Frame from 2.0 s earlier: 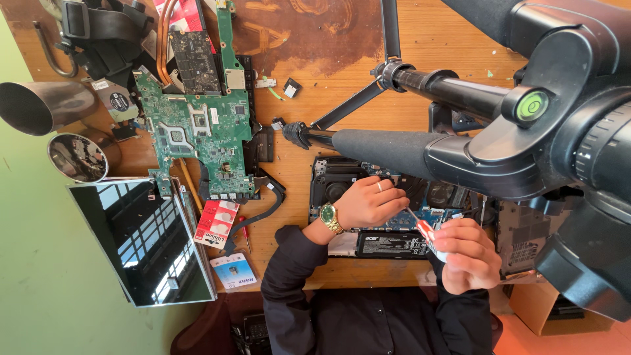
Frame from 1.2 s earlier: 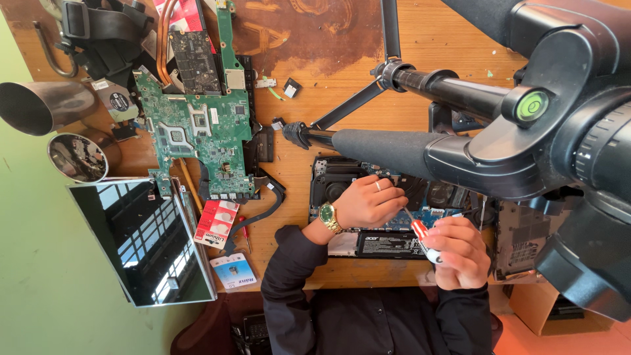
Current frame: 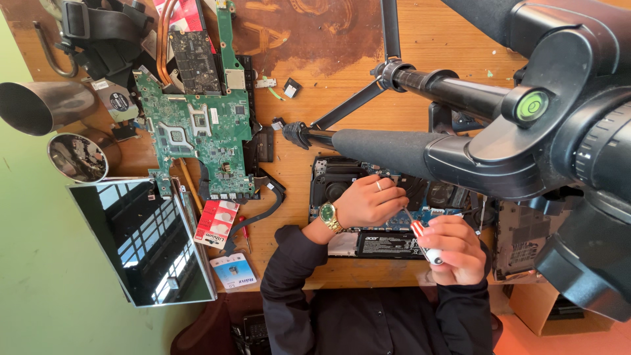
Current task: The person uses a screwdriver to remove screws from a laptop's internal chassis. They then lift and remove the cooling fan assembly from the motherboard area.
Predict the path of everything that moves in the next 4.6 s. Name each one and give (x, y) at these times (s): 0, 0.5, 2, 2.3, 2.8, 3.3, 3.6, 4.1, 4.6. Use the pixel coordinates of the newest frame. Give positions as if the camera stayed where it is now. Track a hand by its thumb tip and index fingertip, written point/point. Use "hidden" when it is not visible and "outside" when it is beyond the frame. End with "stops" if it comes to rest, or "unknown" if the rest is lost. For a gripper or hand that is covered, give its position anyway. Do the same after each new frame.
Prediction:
right hand: (426, 262)/(436, 252) (418, 264)/(430, 256) (426, 265)/(438, 256) (435, 261)/(442, 254) (425, 265)/(434, 256) (419, 260)/(434, 260) (420, 265)/(433, 260) (426, 261)/(437, 258) (437, 264)/(453, 256)

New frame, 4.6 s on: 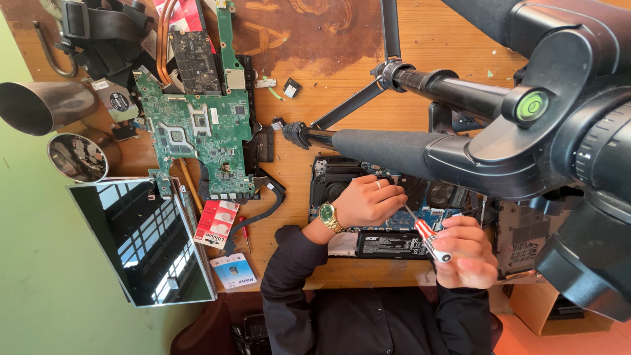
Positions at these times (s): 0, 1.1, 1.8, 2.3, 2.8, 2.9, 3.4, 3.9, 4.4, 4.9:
red and white screwdriver: (426, 232) (427, 231) (433, 267) (410, 249) (396, 242) (396, 242) (392, 243) (395, 246) (398, 250) (394, 243)
left hand: (400, 204)/(400, 199) (403, 200)/(401, 193) (379, 200)/(377, 197) (378, 206)/(380, 200) (375, 215)/(372, 209) (374, 216)/(372, 209) (371, 220)/(372, 214) stops
right hand: (437, 264)/(454, 256) (433, 264)/(448, 256) (443, 294)/(469, 308) (414, 271)/(430, 282) (402, 258)/(414, 266) (401, 256)/(412, 264) (396, 261)/(407, 265) (402, 256)/(410, 254) (375, 248)/(391, 238) (372, 239)/(377, 225)

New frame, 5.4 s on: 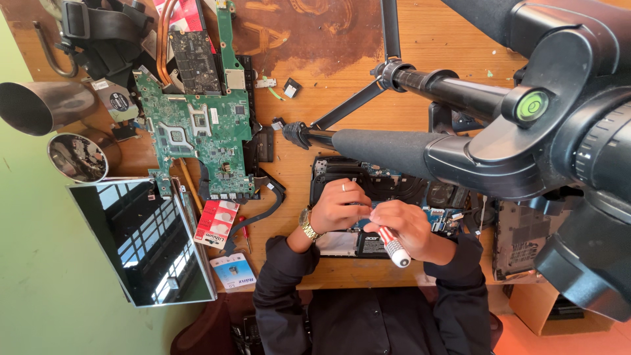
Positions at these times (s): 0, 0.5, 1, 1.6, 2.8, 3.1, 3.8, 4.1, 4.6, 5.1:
left hand: (369, 216)/(366, 211) (372, 215)/(365, 211) (374, 216)/(367, 210) (370, 218)/(368, 210) (368, 208)/(368, 200) (371, 205)/(369, 200) (371, 206)/(369, 199) (370, 204)/(370, 199) (371, 203)/(370, 198) (370, 212)/(370, 205)
right hand: (362, 230)/(376, 218) (365, 230)/(372, 221) (371, 229)/(372, 223) (376, 230)/(373, 223) (373, 221)/(373, 209) (371, 222)/(371, 215) (372, 217)/(372, 211) (373, 215)/(371, 207) (373, 220)/(369, 206) (370, 226)/(367, 217)

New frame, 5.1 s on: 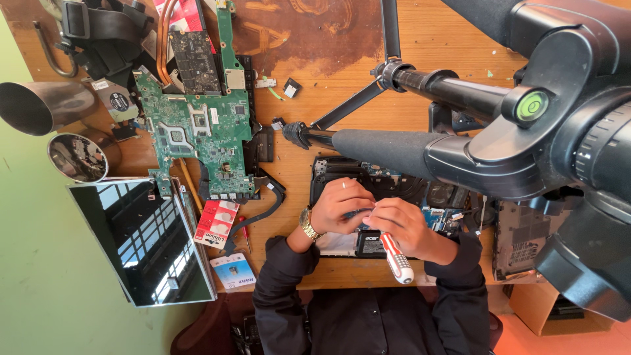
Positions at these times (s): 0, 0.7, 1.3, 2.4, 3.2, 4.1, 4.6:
red and white screwdriver: (389, 247) (384, 231) (388, 235) (384, 236) (389, 233) (388, 234) (388, 240)
right hand: (369, 226)/(367, 217) (376, 214)/(377, 212) (371, 221)/(374, 213) stops

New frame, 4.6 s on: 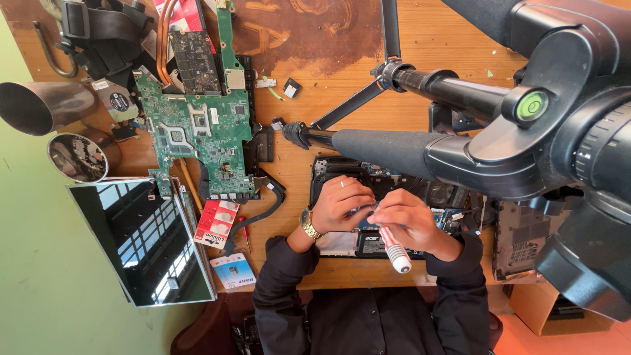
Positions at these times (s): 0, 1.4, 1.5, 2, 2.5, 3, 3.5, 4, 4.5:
red and white screwdriver: (388, 240) (384, 235) (387, 237) (386, 240) (386, 237) (425, 276) (490, 204) (481, 201) hidden
left hand: (372, 208)/(371, 201) (373, 208)/(370, 202) (373, 208)/(370, 201) (373, 209)/(369, 202) (372, 208)/(369, 203) (361, 221)/(357, 206) (334, 173)/(329, 165) (346, 184)/(345, 163) (347, 184)/(347, 160)
right hand: (375, 221)/(376, 216) (373, 223)/(373, 217) (372, 223)/(374, 216) (374, 222)/(376, 215) (376, 221)/(377, 216) (403, 268)/(403, 258) (489, 213)/(496, 210) (455, 224)/(466, 221) (434, 181)/(442, 169)

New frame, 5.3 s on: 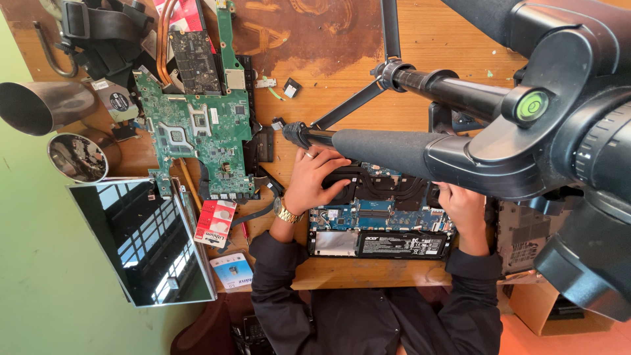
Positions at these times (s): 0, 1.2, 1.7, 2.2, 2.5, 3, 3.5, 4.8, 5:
left hand: (347, 182)/(347, 162) (387, 204)/(394, 168) (385, 206)/(390, 169) (385, 206)/(390, 169) (380, 206)/(387, 167) (353, 201)/(356, 158) (353, 187)/(357, 160) (353, 190)/(361, 161) (354, 194)/(361, 163)
right hand: (439, 178)/(439, 173) (425, 189)/(439, 165) (448, 182)/(461, 163) (454, 179)/(468, 168) (457, 184)/(469, 172) (444, 185)/(460, 155) (433, 181)/(445, 142) stops

